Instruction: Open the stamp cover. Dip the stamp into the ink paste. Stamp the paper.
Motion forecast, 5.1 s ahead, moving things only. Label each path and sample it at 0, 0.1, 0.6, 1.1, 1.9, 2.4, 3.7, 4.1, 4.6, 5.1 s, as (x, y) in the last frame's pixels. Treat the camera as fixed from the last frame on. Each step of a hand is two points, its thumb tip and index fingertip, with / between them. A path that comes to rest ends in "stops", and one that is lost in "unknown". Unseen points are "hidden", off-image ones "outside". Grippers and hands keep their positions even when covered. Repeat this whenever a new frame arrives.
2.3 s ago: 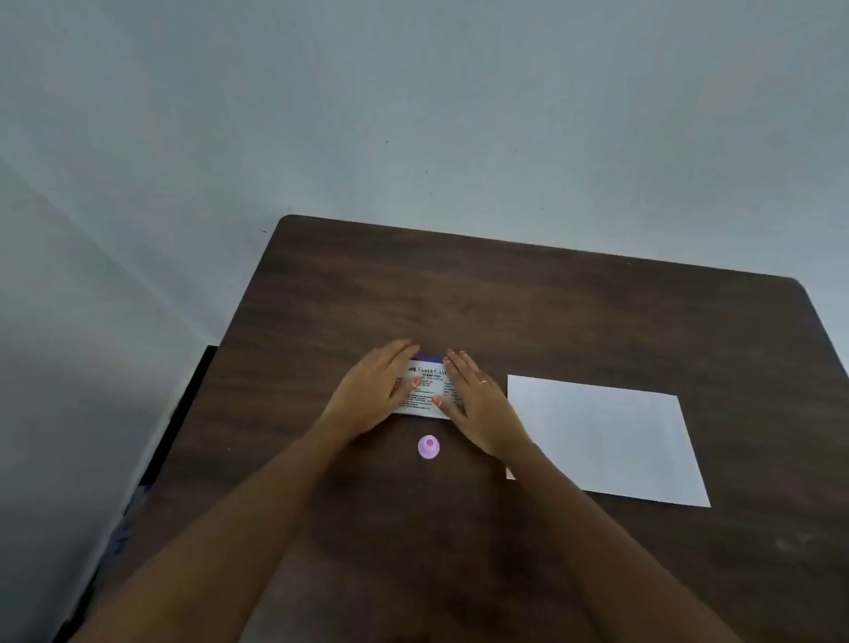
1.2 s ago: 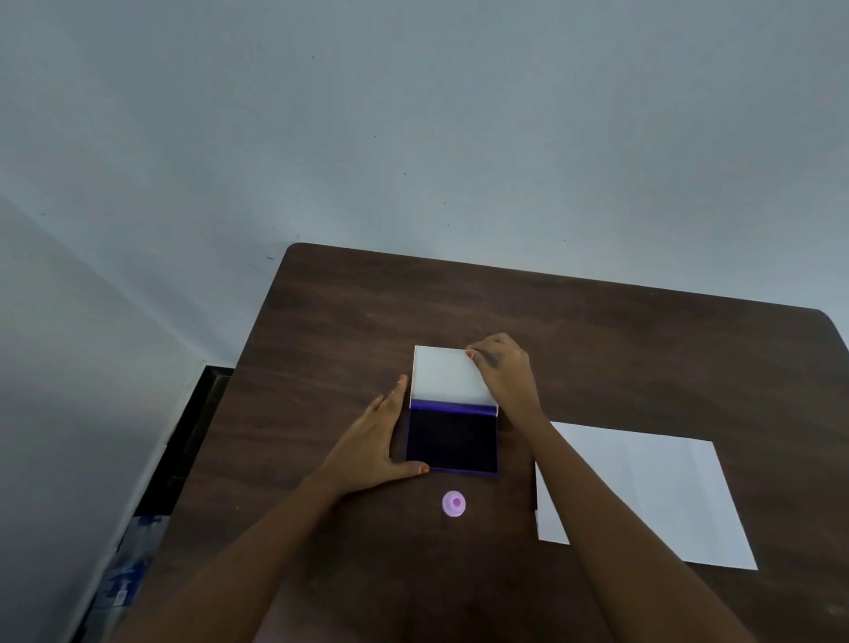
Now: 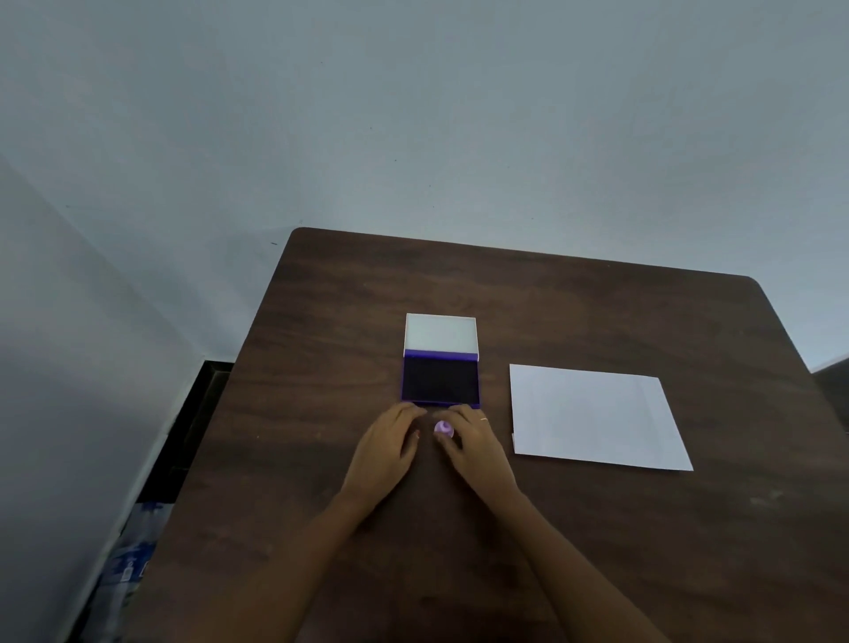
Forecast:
small pink stamp: (443, 428) (447, 425) (455, 419) (498, 398) (457, 372) (418, 367) (480, 349) (547, 363) (542, 368) (528, 372)
pink stamp cover with yellow smiley: hidden hidden (448, 419) (439, 431) (447, 439) stops
left hand: (416, 431)/(416, 406) (428, 440)/(424, 409) (448, 427)/(447, 408) (441, 440)/(444, 415) (419, 410)/(402, 372) (431, 402)/(401, 351) (406, 378)/(384, 344) (489, 397)/(486, 363) (566, 459)/(551, 410) (563, 457)/(546, 418)
right hand: (437, 430)/(436, 415) (442, 424)/(441, 416) (458, 417)/(454, 414) (497, 403)/(493, 393) (459, 367)/(462, 357) (415, 367)/(419, 353) (479, 353)/(471, 345) (554, 360)/(545, 356) (542, 363)/(546, 359) (524, 370)/(527, 365)

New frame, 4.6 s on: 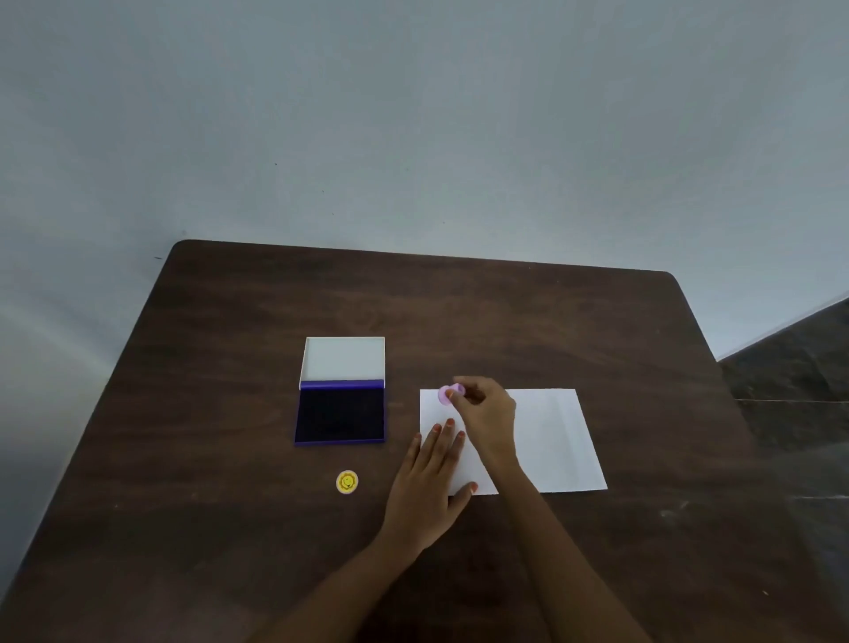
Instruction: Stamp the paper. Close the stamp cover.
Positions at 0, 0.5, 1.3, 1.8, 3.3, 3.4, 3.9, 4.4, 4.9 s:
small pink stamp: (451, 392) (438, 396) (434, 400) (453, 387) (461, 393) (453, 393) (430, 390) (334, 395) (343, 411)
left hand: (478, 489)/(464, 436) (476, 487)/(460, 443) (476, 500)/(460, 451) (476, 480)/(461, 426) (478, 480)/(462, 426) (477, 481)/(462, 428) (473, 490)/(459, 443) (313, 433)/(289, 390) (333, 482)/(326, 436)
right hand: (449, 388)/(455, 381) (433, 395)/(438, 387) (427, 397)/(430, 385) (449, 384)/(456, 380) (461, 384)/(467, 385) (451, 384)/(458, 384) (427, 383)/(434, 380) (330, 389)/(334, 385) (331, 410)/(336, 408)

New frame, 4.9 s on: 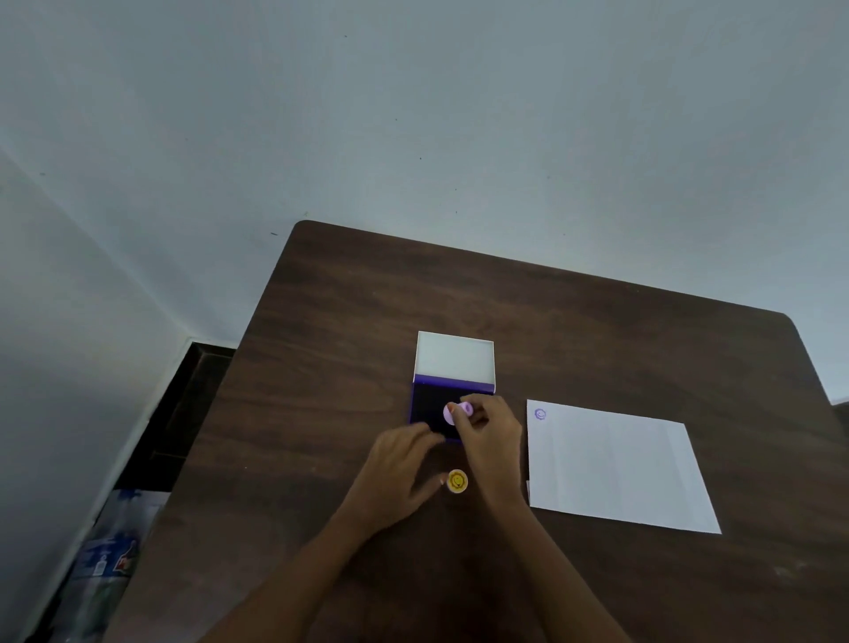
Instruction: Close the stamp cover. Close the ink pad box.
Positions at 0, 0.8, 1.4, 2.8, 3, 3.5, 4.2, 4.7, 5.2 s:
purple ink pad box with white lid: (454, 383) (454, 383) (454, 383) (454, 383) (453, 384) (456, 380) (454, 412) stops
small pink stamp: (458, 411) (455, 426) (459, 453) (446, 467) stops
pink stamp cover with yellow smiley: (456, 481) (437, 436) (444, 460) hidden hidden hidden hidden hidden hidden
left hand: (444, 480)/(441, 434) (436, 436)/(444, 428) (447, 461)/(453, 447) (399, 372)/(398, 359) (408, 363)/(404, 349) (411, 366)/(410, 352) (418, 424)/(410, 399) (410, 440)/(411, 420) (411, 442)/(412, 428)
right hand: (451, 409)/(456, 408) (461, 419)/(464, 413) (448, 452)/(455, 443) (491, 372)/(498, 369) (497, 366)/(498, 363) (491, 348)/(495, 346) (491, 432)/(493, 418) (485, 446)/(485, 429) (486, 466)/(482, 440)

